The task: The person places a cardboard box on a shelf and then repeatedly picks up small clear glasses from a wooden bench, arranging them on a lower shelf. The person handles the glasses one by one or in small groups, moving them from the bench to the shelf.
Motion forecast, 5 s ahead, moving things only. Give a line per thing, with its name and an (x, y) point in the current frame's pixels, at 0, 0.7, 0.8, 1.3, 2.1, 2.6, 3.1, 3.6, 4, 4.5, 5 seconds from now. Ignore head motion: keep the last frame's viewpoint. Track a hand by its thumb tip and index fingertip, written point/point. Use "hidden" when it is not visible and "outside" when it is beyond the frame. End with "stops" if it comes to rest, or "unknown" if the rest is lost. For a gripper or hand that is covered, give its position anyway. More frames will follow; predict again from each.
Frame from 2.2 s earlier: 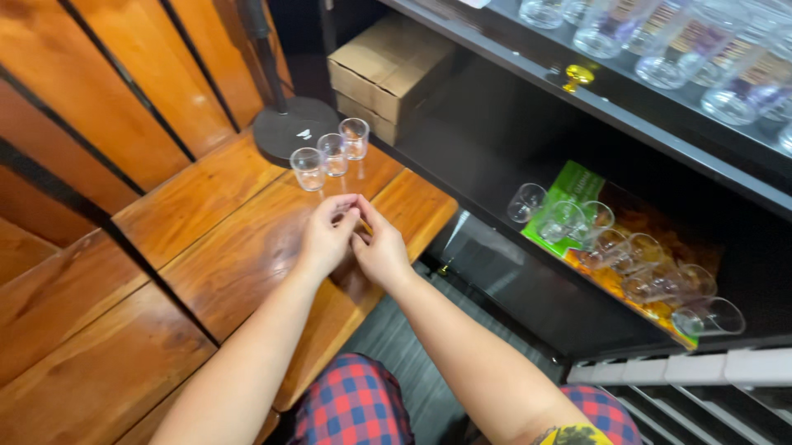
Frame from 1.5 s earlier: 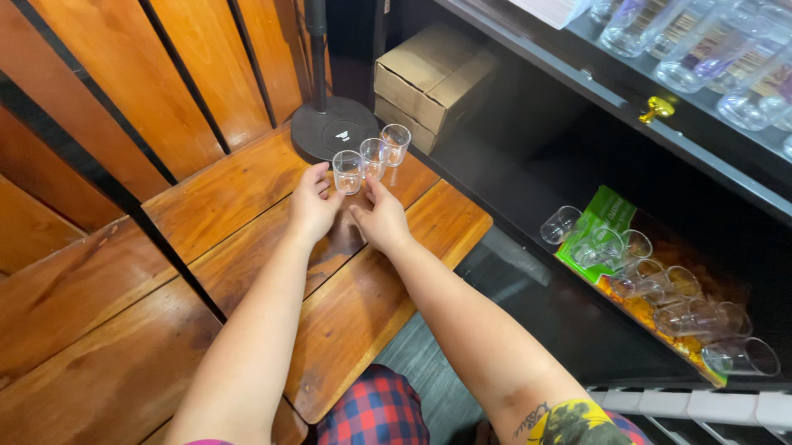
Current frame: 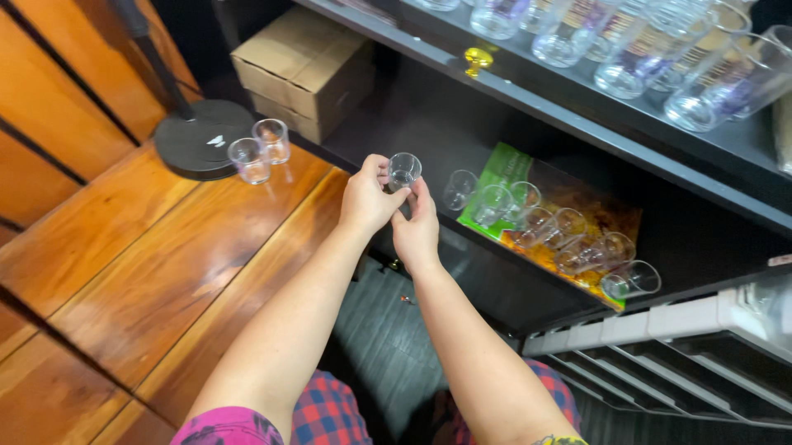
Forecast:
small clear shot glass: (403, 172) (427, 173) (428, 173) (435, 173) stops
small clear shot glass: (250, 161) (250, 161) (250, 161) (250, 161) (250, 161) (250, 161) (250, 161) (252, 167) (283, 190) (358, 172) (395, 156)
left hand: (409, 194)/(389, 168) (429, 190)/(414, 170) (430, 190)/(414, 170) (434, 192)/(421, 172) (387, 206)/(379, 195) (298, 224)/(293, 214) (247, 187)/(228, 172) (268, 188)/(240, 167) (299, 206)/(269, 185) (370, 191)/(344, 167) (405, 174)/(387, 152)
right hand: (388, 203)/(419, 174) (412, 203)/(437, 182) (414, 204)/(437, 184) (420, 204)/(438, 186) (375, 229)/(393, 201) (293, 252)/(299, 204) (277, 198)/(288, 167) (259, 197)/(270, 162) (290, 221)/(302, 183) (360, 198)/(374, 170) (389, 186)/(411, 159)

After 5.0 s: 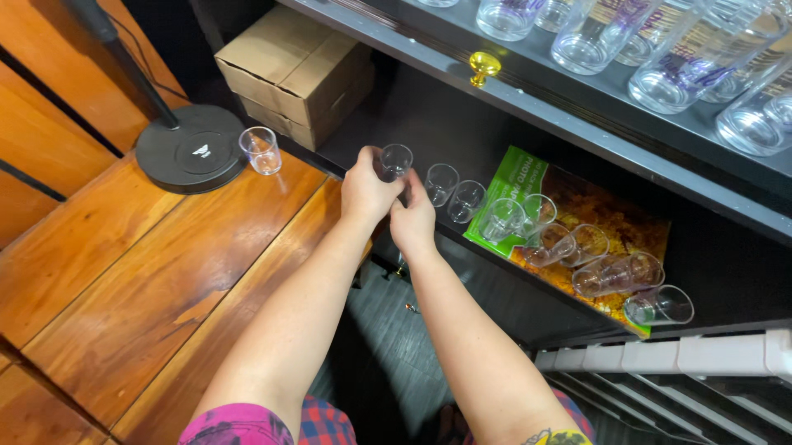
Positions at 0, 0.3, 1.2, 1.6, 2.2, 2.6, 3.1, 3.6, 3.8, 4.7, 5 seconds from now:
small clear shot glass: (394, 162) (400, 163) (411, 169) stops
small clear shot glass: (260, 150) (260, 150) (260, 150) (260, 150) (260, 150) (260, 150) (264, 153) (327, 167) (355, 163) (370, 153) (373, 152)
left hand: (404, 182)/(385, 157) (410, 181)/(390, 159) (414, 188)/(400, 164) (415, 191)/(400, 164) (285, 170)/(260, 156) (251, 168)/(229, 142) (273, 173)/(255, 149) (333, 188)/(316, 163) (360, 183)/(343, 159) (374, 170)/(361, 144) (374, 173)/(364, 144)
right hand: (387, 195)/(411, 164) (391, 202)/(415, 171) (395, 205)/(421, 182) (395, 207)/(422, 184) (336, 192)/(348, 166) (278, 177)/(293, 148) (266, 179)/(282, 148) (324, 197)/(345, 166) (350, 191)/(372, 162) (365, 189)/(387, 160) (364, 194)/(386, 161)

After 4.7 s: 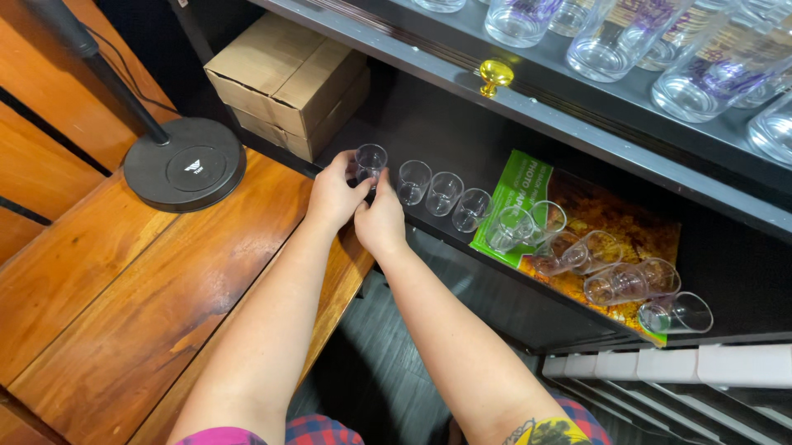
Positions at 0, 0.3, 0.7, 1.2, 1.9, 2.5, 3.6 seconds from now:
left hand: (373, 181)/(359, 154) (374, 183)/(361, 154) (374, 187)/(366, 161) (376, 190)/(369, 165) (356, 189)/(340, 163) (349, 262)/(350, 249) (370, 368)/(381, 326)
right hand: (364, 201)/(386, 170) (364, 207)/(386, 172) (363, 212)/(387, 176) (362, 210)/(391, 180) (356, 233)/(378, 200) (346, 300)/(352, 263) (382, 397)/(365, 354)

